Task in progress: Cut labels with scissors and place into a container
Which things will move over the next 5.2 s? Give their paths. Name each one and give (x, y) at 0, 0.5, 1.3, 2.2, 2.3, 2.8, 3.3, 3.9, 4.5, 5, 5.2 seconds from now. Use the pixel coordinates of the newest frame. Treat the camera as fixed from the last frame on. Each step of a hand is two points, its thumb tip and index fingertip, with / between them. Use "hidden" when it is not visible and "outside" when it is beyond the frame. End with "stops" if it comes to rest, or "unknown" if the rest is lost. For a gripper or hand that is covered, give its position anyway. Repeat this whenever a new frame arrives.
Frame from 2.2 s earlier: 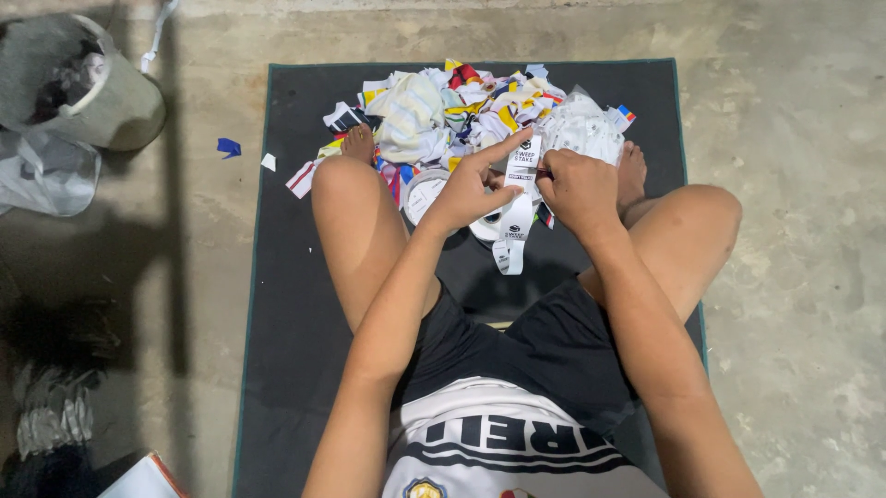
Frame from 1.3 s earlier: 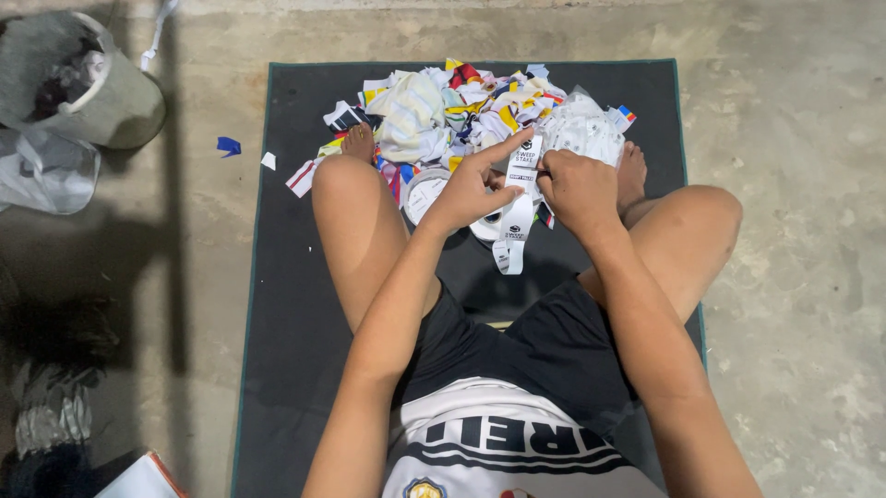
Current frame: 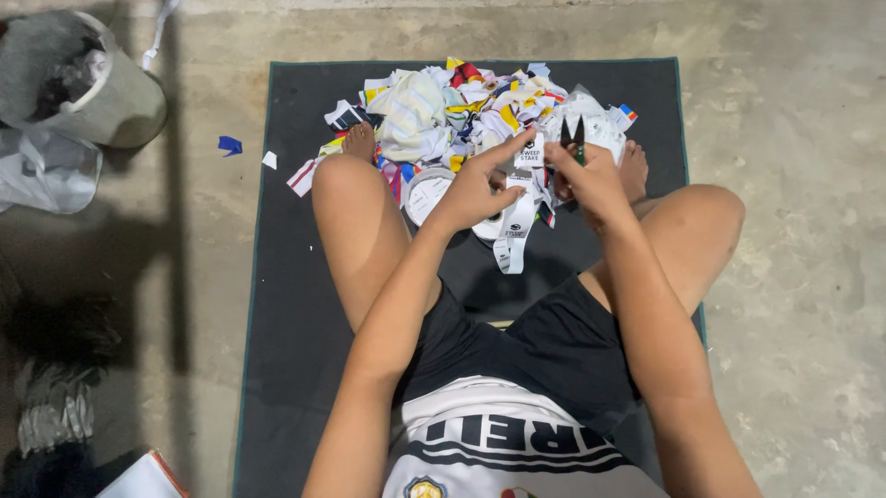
black thread snips: (573, 141) (618, 123) (620, 122) (603, 131) (595, 133) (560, 154) (546, 170) (569, 164) (562, 168) stops
white printed label strip: (529, 152) (539, 149) (540, 152) (551, 146) (553, 143) (524, 147) (508, 151) (516, 161) (526, 171) stops
white cut label: (518, 208) (468, 201) (431, 195) hidden hidden hidden hidden hidden hidden hidden hidden
left hand: (519, 190)/(533, 129) (497, 153)/(477, 112) (433, 191)/(434, 183) (539, 168)/(538, 109) (545, 182)/(535, 121) (525, 148)/(518, 104) (514, 154)/(499, 93) (524, 173)/(521, 107) (528, 185)/(536, 121) (532, 190)/(540, 124) (535, 192)/(542, 126)
right hand: (545, 143)/(556, 169) (579, 124)/(580, 132) (584, 125)/(588, 131) (570, 136)/(573, 140) (563, 138)/(568, 142) (534, 167)/(540, 169) (520, 188)/(532, 189) (543, 172)/(549, 172) (552, 171)/(568, 188) (565, 173)/(564, 182) (561, 176)/(561, 180)

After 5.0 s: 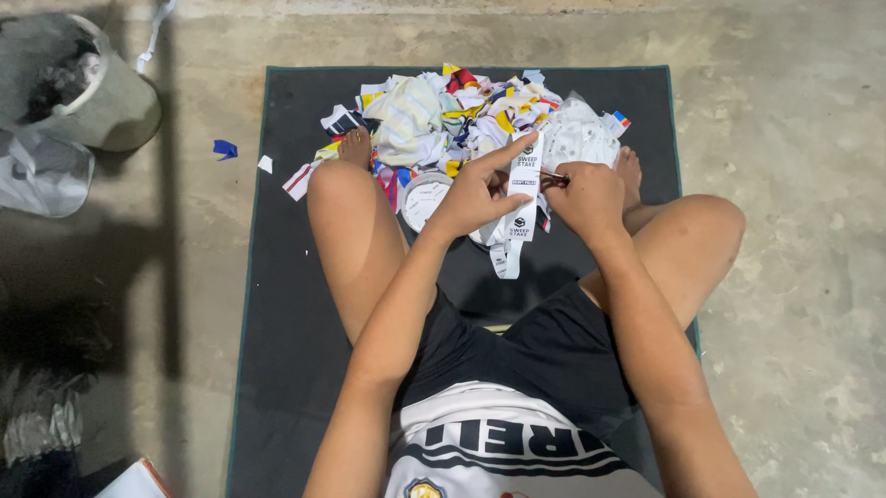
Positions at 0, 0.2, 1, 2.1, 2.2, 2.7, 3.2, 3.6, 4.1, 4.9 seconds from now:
left hand: (527, 199)/(534, 134) (529, 201)/(536, 136) (527, 205)/(536, 146) stops

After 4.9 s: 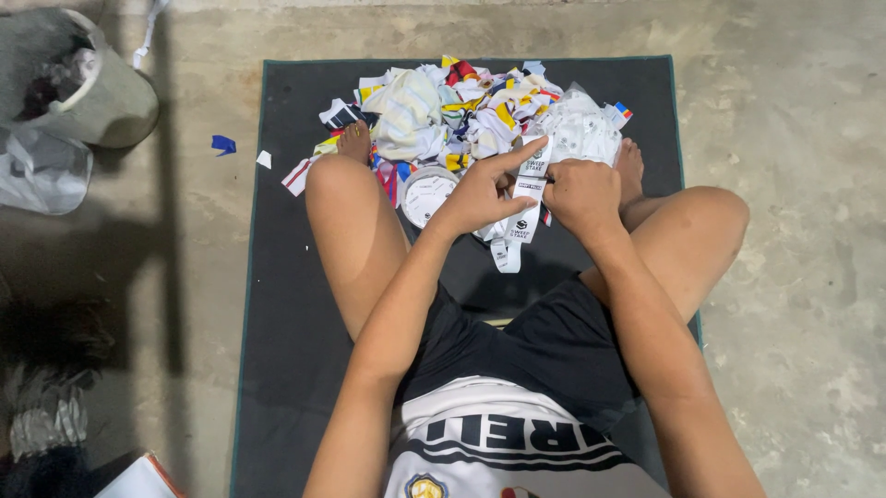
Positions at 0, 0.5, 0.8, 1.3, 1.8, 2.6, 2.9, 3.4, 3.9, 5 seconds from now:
black thread snips: (545, 178) (546, 177) (548, 169) (594, 141) (610, 131) (607, 131) (608, 129) (606, 131) (597, 130) (546, 159)
white printed label strip: (529, 184) (531, 181) (536, 149) (533, 155) (539, 163) (530, 167) (528, 162) (526, 168) (522, 164) (501, 147)
white cut label: hidden hidden (523, 206) (524, 211) (474, 202) (430, 195) (433, 195) (434, 191) hidden hidden
left hand: (530, 201)/(541, 142) (530, 199)/(539, 140) (529, 197)/(535, 135) (531, 199)/(539, 139) (498, 163)/(481, 103) (427, 199)/(435, 190) (428, 191)/(437, 188) (431, 188)/(429, 173) (518, 151)/(525, 114) (501, 144)/(488, 97)
right hand: (555, 180)/(560, 192) (560, 180)/(559, 189) (562, 171)/(558, 186) (560, 133)/(563, 168) (566, 140)/(570, 148) (566, 134)/(570, 143) (565, 134)/(571, 142) (564, 135)/(569, 141) (559, 134)/(562, 137) (515, 176)/(523, 177)

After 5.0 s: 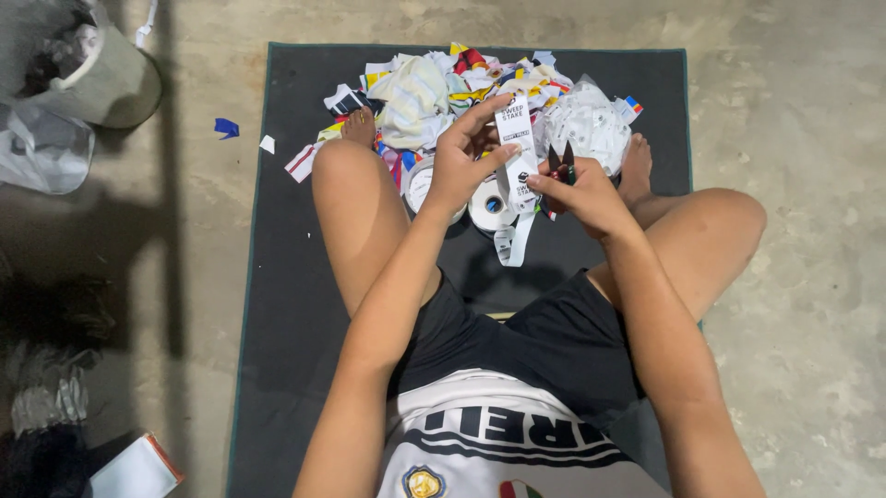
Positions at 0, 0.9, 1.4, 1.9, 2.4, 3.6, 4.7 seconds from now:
black thread snips: (562, 163) (567, 166) (561, 176) (558, 179) stops
white printed label strip: (516, 149) (515, 158) (527, 178) (533, 181) stops
left hand: (517, 147)/(507, 98) (526, 164)/(521, 106) (534, 187)/(545, 122) (538, 191)/(552, 128) stops
right hand: (530, 179)/(538, 180) (539, 182)/(544, 188) (562, 180)/(572, 191) (553, 177)/(566, 192) (559, 183)/(563, 194) (562, 180)/(563, 196) (560, 175)/(565, 194)

